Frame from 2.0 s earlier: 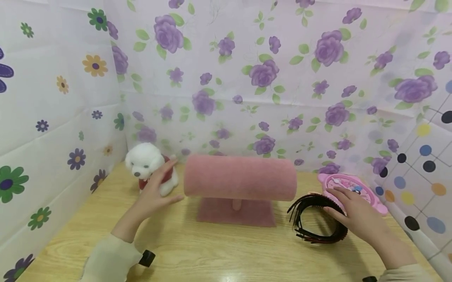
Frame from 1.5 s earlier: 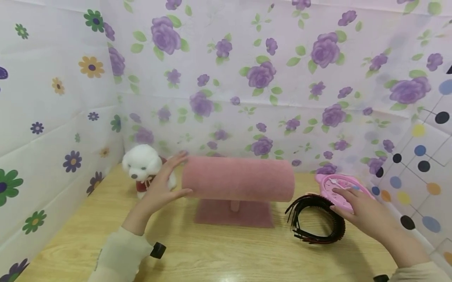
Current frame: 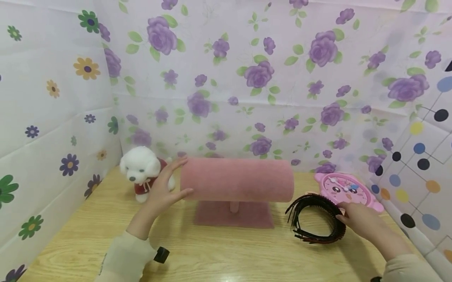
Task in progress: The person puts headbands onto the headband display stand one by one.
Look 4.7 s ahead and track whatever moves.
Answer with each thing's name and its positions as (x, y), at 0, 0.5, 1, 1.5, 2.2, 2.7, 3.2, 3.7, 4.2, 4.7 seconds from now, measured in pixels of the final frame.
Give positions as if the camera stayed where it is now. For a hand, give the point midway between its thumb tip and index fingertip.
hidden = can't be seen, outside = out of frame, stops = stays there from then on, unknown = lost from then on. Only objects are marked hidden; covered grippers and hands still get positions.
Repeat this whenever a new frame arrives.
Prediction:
dark red toothed headband: (327, 202) (329, 202) (329, 201) (328, 194) (334, 178) (331, 167) (313, 164) (294, 185) (285, 182) (285, 181)
right hand: (331, 209) (333, 209) (333, 206) (329, 199) (330, 180) (325, 168) (306, 164) (285, 168) (276, 168) (277, 169)

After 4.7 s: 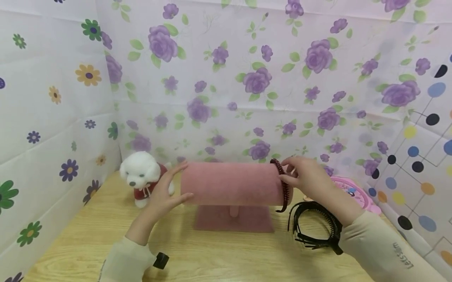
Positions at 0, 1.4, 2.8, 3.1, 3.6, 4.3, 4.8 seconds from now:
dark red toothed headband: (285, 183) (277, 183) (251, 183) (243, 183) (235, 183) (224, 182) (213, 183)
right hand: (277, 172) (268, 178) (244, 176) (236, 175) (229, 175) (217, 175) (206, 176)

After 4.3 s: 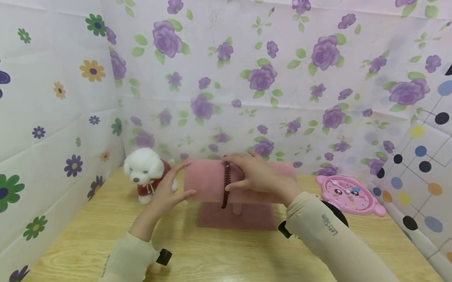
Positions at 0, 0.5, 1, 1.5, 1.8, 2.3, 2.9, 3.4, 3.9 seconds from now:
dark red toothed headband: (227, 180) (216, 181) (208, 180) (202, 180) stops
right hand: (221, 172) (210, 173) (202, 172) (197, 172) (194, 172) (194, 172) (207, 165) (240, 160) (276, 168)

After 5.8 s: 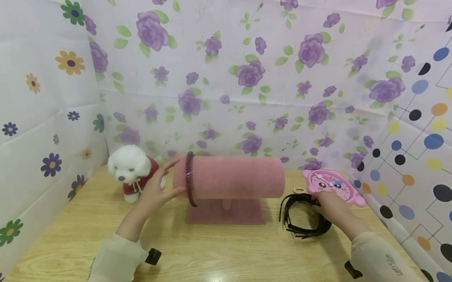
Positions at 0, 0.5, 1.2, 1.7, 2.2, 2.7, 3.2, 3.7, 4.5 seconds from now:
black toothed headband: (312, 199) (311, 198) (313, 197) (315, 187) (314, 173) (303, 168) (295, 177) (287, 176) (281, 177)
right hand: (307, 203) (308, 203) (308, 196) (310, 190) (308, 175) (295, 168) (282, 162) (274, 159) (272, 162)

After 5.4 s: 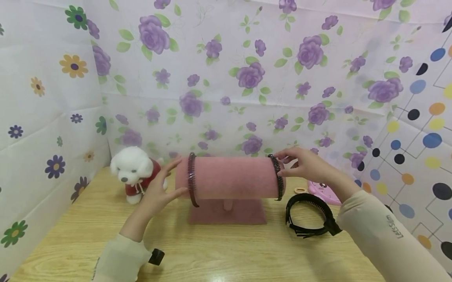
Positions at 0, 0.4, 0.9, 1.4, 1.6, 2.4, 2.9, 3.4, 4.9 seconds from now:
black toothed headband: (279, 175) (278, 176) (277, 177) (274, 177) (272, 177) (264, 177) (255, 177) (246, 178) (227, 178)
right hand: (272, 164) (270, 171) (268, 173) (265, 171) (265, 171) (255, 170) (248, 169) (240, 168) (221, 168)

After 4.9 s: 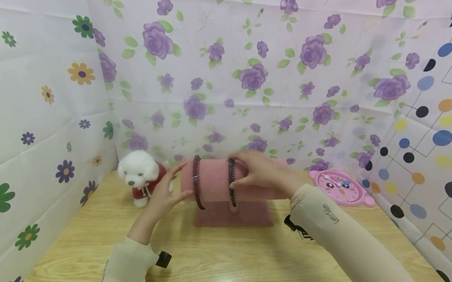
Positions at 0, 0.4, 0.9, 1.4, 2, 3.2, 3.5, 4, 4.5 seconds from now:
black toothed headband: (232, 179) (227, 179) (221, 179) (215, 180) (208, 180) stops
right hand: (226, 170) (222, 171) (216, 174) (209, 174) (203, 174) (236, 168) (255, 175) (292, 182) (315, 188)

